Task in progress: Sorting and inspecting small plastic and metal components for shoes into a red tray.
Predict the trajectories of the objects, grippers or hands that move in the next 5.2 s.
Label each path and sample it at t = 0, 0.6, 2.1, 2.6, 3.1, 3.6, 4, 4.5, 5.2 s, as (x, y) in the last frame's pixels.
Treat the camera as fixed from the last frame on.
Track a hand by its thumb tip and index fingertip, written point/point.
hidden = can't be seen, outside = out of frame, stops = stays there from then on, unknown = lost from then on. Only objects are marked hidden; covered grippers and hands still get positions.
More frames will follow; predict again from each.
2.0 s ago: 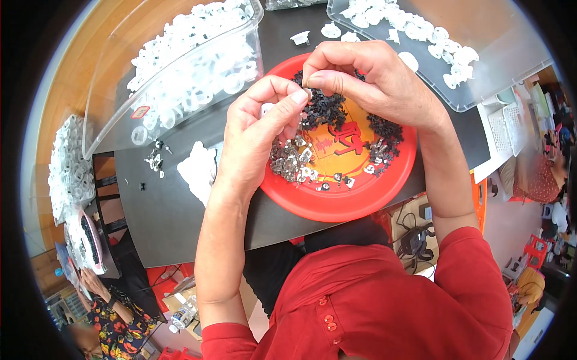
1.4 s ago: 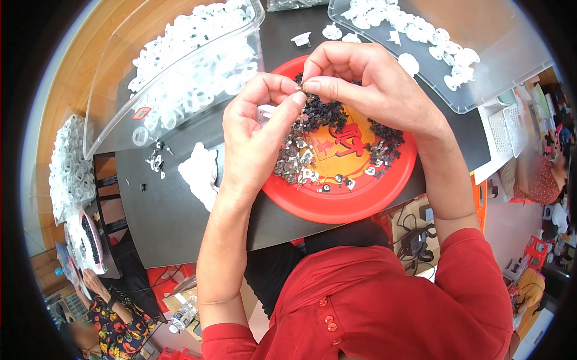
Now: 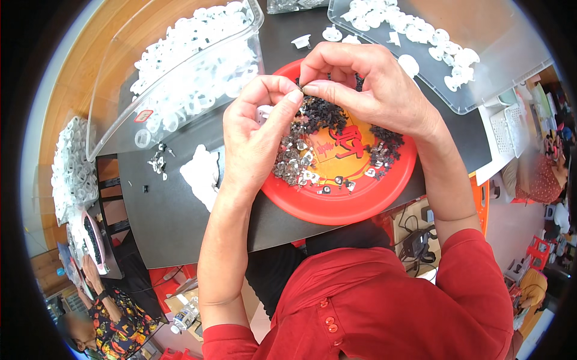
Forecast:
round white plastic cap: (264, 113) (271, 102) (292, 85) (288, 82) (285, 81) (286, 81) (289, 81) (286, 85) (280, 93)
small metal clip: (300, 88) (294, 100) (293, 81) (292, 82) (289, 82) (290, 82) (290, 82) (289, 86) (283, 94)
left hand: (297, 96)/(297, 93) (262, 84)/(272, 70) (288, 92)/(283, 60) (295, 96)/(278, 61) (294, 97)/(275, 64) (292, 97)/(276, 67) (291, 96)/(279, 66) (283, 88)/(286, 65) (274, 94)/(282, 69)
right hand: (317, 87)/(312, 79) (306, 98)/(301, 99) (306, 78)/(307, 79) (308, 82)/(311, 77) (310, 86)/(311, 79) (309, 88)/(308, 81) (308, 77)/(307, 67) (301, 81)/(300, 78) (296, 87)/(294, 86)

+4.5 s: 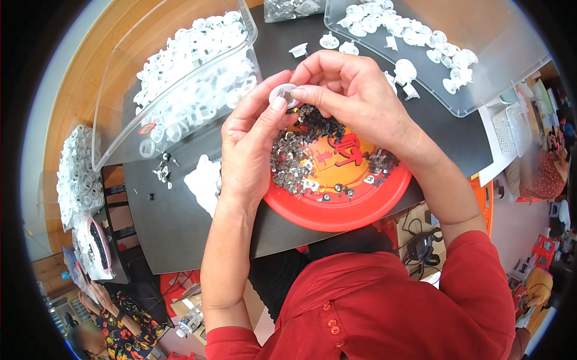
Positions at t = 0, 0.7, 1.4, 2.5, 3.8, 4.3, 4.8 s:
round white plastic cap: (284, 96) (278, 104) (263, 97) (289, 114) (284, 115) stops
small metal clip: (287, 96) (281, 105) (265, 97) hidden hidden hidden hidden
small black plastic insert: hidden hidden hidden (312, 85) (297, 91) (292, 98) (291, 99)
left hand: (281, 99)/(283, 76) (273, 105)/(280, 79) (253, 101)/(260, 74) (293, 105)/(302, 97) (290, 106)/(293, 101) (284, 103)/(291, 99) (285, 103)/(291, 101)
right hand: (298, 92)/(297, 89) (294, 98)/(291, 97) (343, 79)/(341, 74) (320, 86)/(320, 89) (306, 95)/(306, 96) (309, 100)/(309, 91) (307, 103)/(307, 94)

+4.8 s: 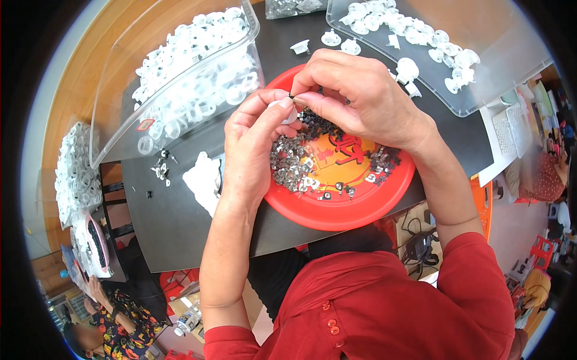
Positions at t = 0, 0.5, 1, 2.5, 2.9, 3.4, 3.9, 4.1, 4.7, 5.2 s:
round white plastic cap: (283, 112) (283, 112) (285, 111) (294, 94) (292, 93) (291, 101) (286, 103) (285, 101) (282, 90) (284, 91)
small black plastic insert: (292, 96) (290, 96) (290, 90) (291, 94) (289, 95) (291, 104) (287, 102) (287, 100) (280, 92) (282, 92)
left hand: (285, 100)/(292, 98) (281, 101)/(291, 97) (279, 95)/(292, 94) (284, 98)/(291, 78) (281, 98)/(285, 77) (281, 104)/(291, 86) (278, 106)/(284, 86) (277, 104)/(283, 83) (268, 96)/(275, 75) (272, 99)/(278, 74)

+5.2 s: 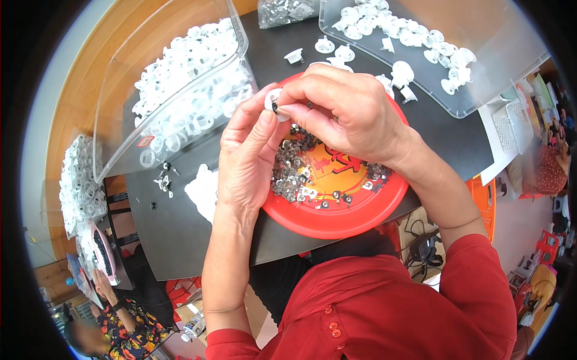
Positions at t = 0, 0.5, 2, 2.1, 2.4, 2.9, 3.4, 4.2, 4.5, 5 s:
left hand: (267, 112)/(272, 87) (267, 114)/(270, 90) (265, 116)/(262, 85) (264, 117)/(262, 85) (260, 114)/(263, 84) (265, 113)/(260, 82) (268, 120)/(262, 92) (272, 119)/(266, 99) (270, 117)/(267, 96) (264, 107)/(265, 86)

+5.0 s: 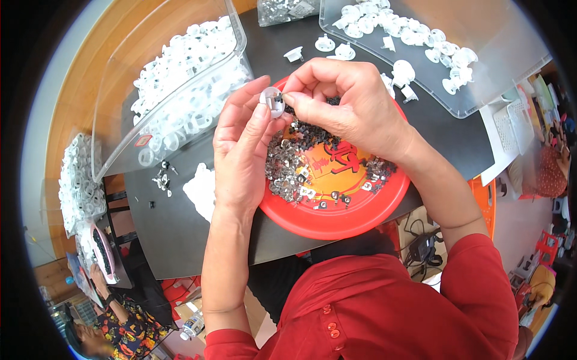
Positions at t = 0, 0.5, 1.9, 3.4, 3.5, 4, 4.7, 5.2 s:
round white plastic cap: (272, 102) (281, 120) (278, 122) (283, 124) (283, 124) (275, 124) stops
small black plastic insert: (280, 97) (276, 103) (295, 83) hidden hidden hidden hidden hidden
small black plastic insert: hidden hidden hidden hidden hidden (306, 108) (293, 110) (288, 108)
left hand: (262, 106)/(264, 85) (267, 108)/(277, 103) (271, 108)/(281, 107) (271, 111)/(283, 111) (272, 111)/(284, 111) (295, 122)/(290, 114) (292, 121)/(285, 110) (284, 117)/(281, 106)
right hand: (296, 103)/(295, 97) (296, 106)/(295, 96) (313, 92)/(312, 81) (345, 113)/(343, 107) (345, 114)/(343, 108) (323, 107)/(320, 104) (304, 113)/(307, 116) (304, 108)/(296, 99)

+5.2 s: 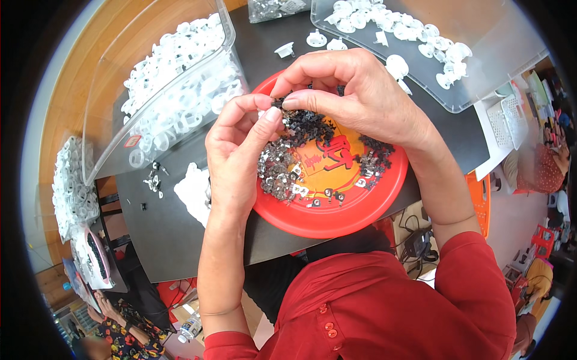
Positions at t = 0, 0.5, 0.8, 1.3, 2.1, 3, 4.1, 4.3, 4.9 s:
round white plastic cap: (264, 117) (272, 120) (277, 122) (274, 120) (273, 116) hidden hidden hidden (227, 51)
left hand: (274, 114)/(271, 102) (270, 112)/(271, 103) (264, 111)/(271, 100) (257, 109)/(273, 98) (265, 113)/(272, 101) (257, 125)/(263, 119) (268, 134)/(268, 128) (260, 132)/(266, 125) (196, 72)/(213, 27)
right hand: (295, 103)/(286, 95) (292, 106)/(280, 93) (290, 108)/(283, 94) (287, 110)/(286, 100) (292, 98)/(291, 90) (280, 128)/(271, 112) (281, 134)/(279, 125) (285, 131)/(280, 117) outside

